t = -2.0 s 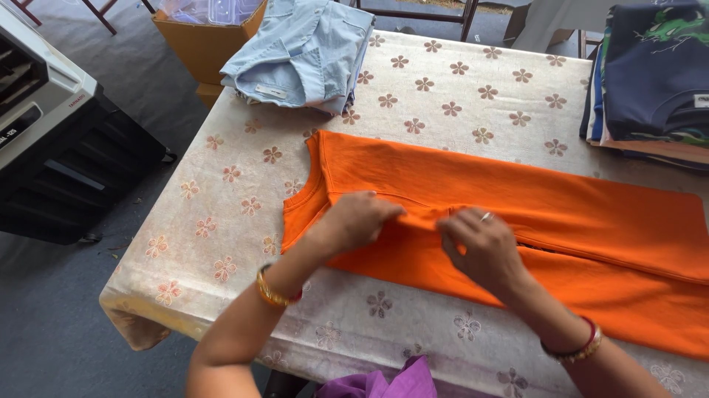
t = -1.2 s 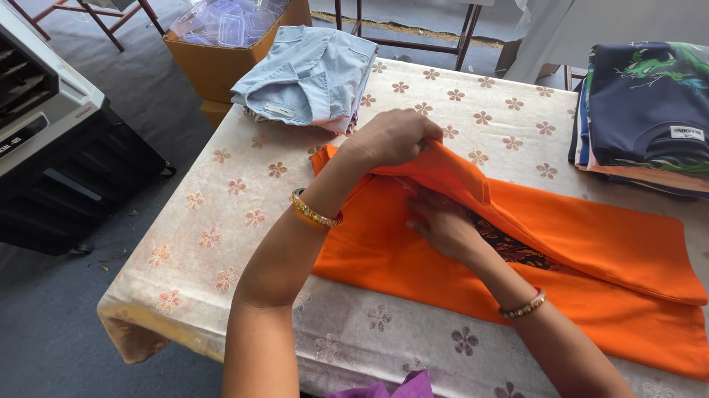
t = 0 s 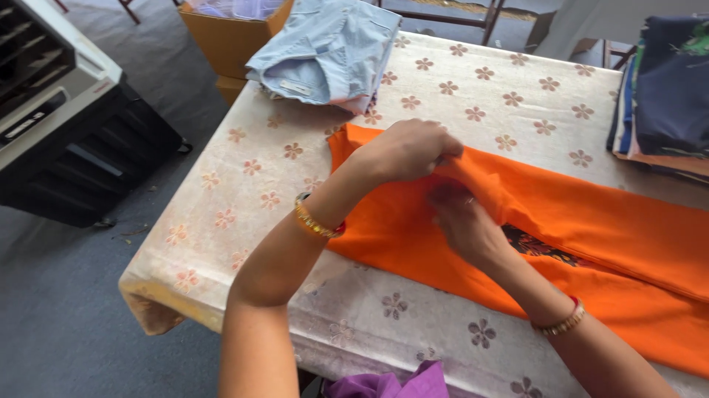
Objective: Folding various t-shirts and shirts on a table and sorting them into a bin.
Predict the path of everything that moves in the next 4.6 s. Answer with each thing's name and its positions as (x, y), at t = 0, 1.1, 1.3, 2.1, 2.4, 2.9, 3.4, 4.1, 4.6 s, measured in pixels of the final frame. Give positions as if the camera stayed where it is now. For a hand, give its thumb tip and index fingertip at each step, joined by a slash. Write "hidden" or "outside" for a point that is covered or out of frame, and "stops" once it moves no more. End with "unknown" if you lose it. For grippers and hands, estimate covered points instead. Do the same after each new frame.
orange t-shirt: (521, 238) (510, 253) (512, 253) (485, 243) (481, 237) (487, 245) (482, 238) (489, 241) (482, 241)
left hand: (439, 159)/(451, 158) (398, 257)/(408, 249) (410, 265)/(418, 235) (403, 253)/(436, 226) (426, 272)/(449, 240) (474, 242)/(484, 204) (508, 264)/(499, 244) (509, 243)/(510, 228) (503, 251)/(507, 247)
right hand: (440, 218)/(432, 192) (499, 293)/(484, 264) (611, 284)/(597, 255) outside/(699, 284) outside/(697, 282) (601, 280)/(604, 248) outside outside outside

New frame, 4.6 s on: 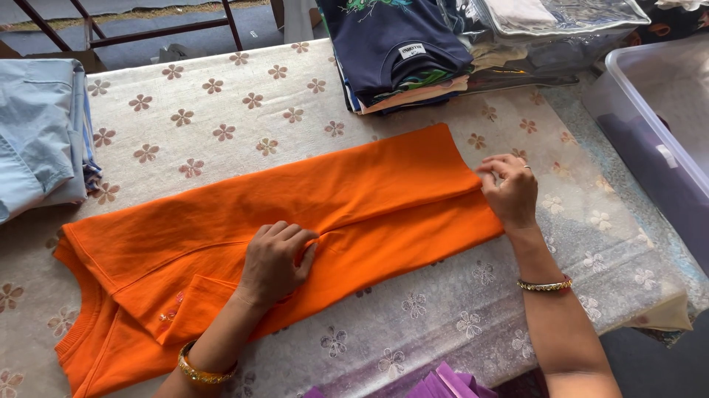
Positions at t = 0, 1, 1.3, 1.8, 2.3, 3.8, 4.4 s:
orange t-shirt: (297, 243) (279, 246) (264, 252) (261, 250) (261, 252) (230, 259) (163, 290)
left hand: (312, 247)/(314, 240) (412, 246)/(418, 204) (397, 205)/(393, 170) (391, 211)/(393, 183) (390, 221)/(397, 193) (247, 284)/(262, 261) (41, 385)/(44, 372)
right hand: (485, 174)/(476, 172) (442, 186)/(451, 163) (398, 217)/(401, 179) (398, 229)/(392, 183) (396, 226)/(393, 188) (248, 174)/(239, 168) (58, 252)/(40, 245)

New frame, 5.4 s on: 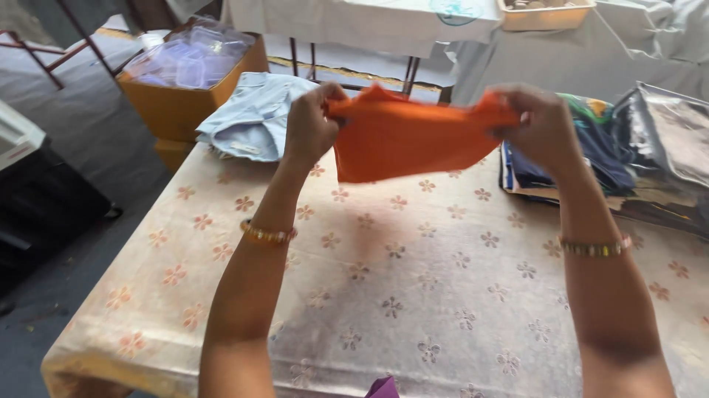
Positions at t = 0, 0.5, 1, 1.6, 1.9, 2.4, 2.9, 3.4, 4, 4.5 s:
orange t-shirt: (415, 135) (437, 216) (440, 215) (438, 214) (437, 215) (440, 214) (439, 214) (444, 215) (436, 218) (430, 213)
left hand: (347, 121)/(346, 107) (372, 234)/(387, 229) (390, 231)/(383, 198) (395, 237)/(384, 203) (376, 231)/(374, 209) (380, 197)/(378, 176) (378, 229)/(382, 223) (387, 216)/(378, 212) (430, 207)/(425, 180) (432, 192)/(426, 165)
right hand: (485, 134)/(486, 104) (517, 257)/(508, 240) (489, 235)/(498, 211) (491, 237)/(489, 230) (489, 246)/(489, 244) (412, 276)/(407, 243) (422, 242)/(416, 234) (411, 269)/(401, 258) (463, 237)/(473, 206) (433, 191)/(439, 166)

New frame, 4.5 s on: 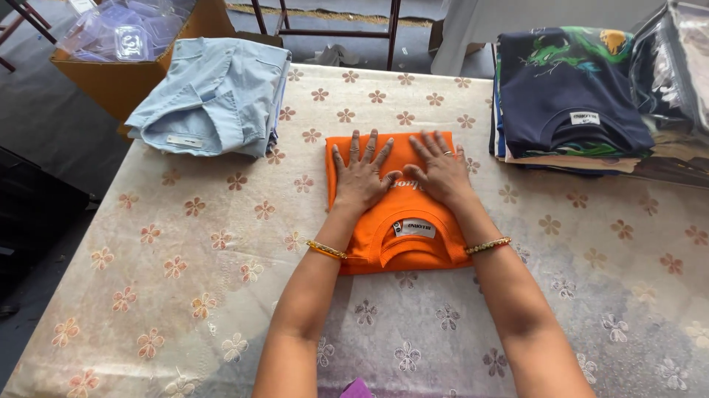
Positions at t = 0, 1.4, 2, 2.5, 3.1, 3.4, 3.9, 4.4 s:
orange t-shirt: (397, 201) (401, 211) (407, 211) (401, 204) (401, 204) (401, 204) (402, 200) (405, 199)
left hand: (400, 174)/(392, 141) (335, 176)/(320, 157) (366, 166)/(361, 135) (401, 175)/(397, 146) (382, 263)/(382, 223) (361, 310)/(359, 272) (334, 204)/(322, 189) (349, 200)/(336, 171)
right hand: (401, 173)/(408, 140) (457, 198)/(468, 174) (443, 190)/(455, 161) (401, 180)/(413, 149) (436, 258)/(439, 226) (447, 301)/(454, 262) (460, 220)/(470, 201) (459, 219)/(464, 180)

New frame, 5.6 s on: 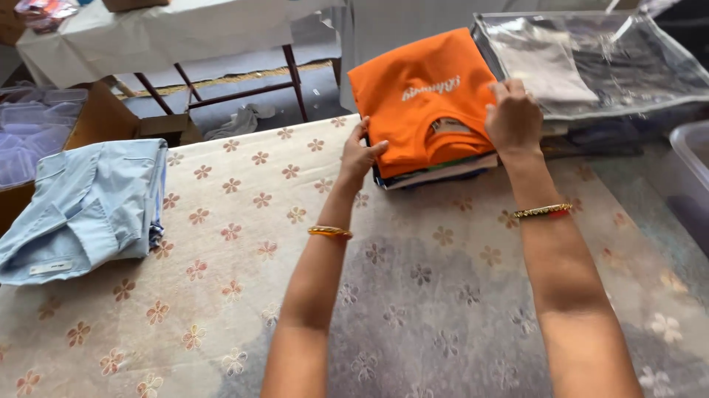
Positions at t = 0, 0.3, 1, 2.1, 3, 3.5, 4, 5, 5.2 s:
maroon long-sleeve top: hidden outside outside (282, 272) (294, 269) (304, 233) (443, 168) (288, 279) (280, 287)
left hand: (385, 145)/(367, 119) (330, 230)/(327, 194) (286, 277)/(285, 242) (194, 246)/(186, 230) (198, 288)/(177, 228) (217, 201)/(224, 194) (240, 56)/(243, 17) outside/(234, 367) (202, 376)/(210, 368)
right hand: (488, 107)/(490, 88) (653, 148)/(658, 132) outside (376, 248)/(371, 223) (328, 203)/(329, 192) (428, 135)/(439, 143) unknown

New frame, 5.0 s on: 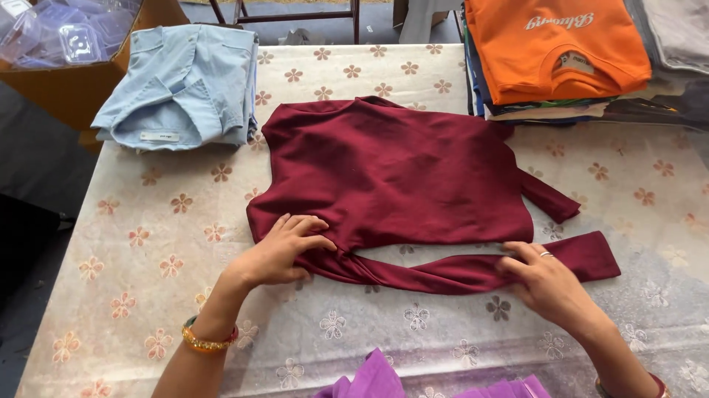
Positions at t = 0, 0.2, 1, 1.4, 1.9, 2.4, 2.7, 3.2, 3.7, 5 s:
maroon long-sleeve top: (393, 182) (392, 185) (389, 160) (388, 163) (390, 161) (393, 153) (380, 146) (381, 104) (397, 187) (406, 183)
left hand: (309, 278)/(335, 248) (300, 252)/(309, 245) (272, 194)/(279, 179) (294, 213)/(293, 184) (284, 192)/(291, 178) (266, 187)/(274, 163) (251, 164)/(253, 160) (231, 87)/(226, 88) (244, 246)/(246, 240) (307, 197)/(293, 173)
right hand: (500, 302)/(490, 260) (510, 262)/(511, 255) (518, 211)/(514, 200) (513, 201)/(519, 188) (496, 210)/(505, 198) (588, 152)/(592, 157) (530, 159)/(532, 151) (560, 79)/(565, 76) (571, 254)/(569, 253) (535, 234)/(532, 205)

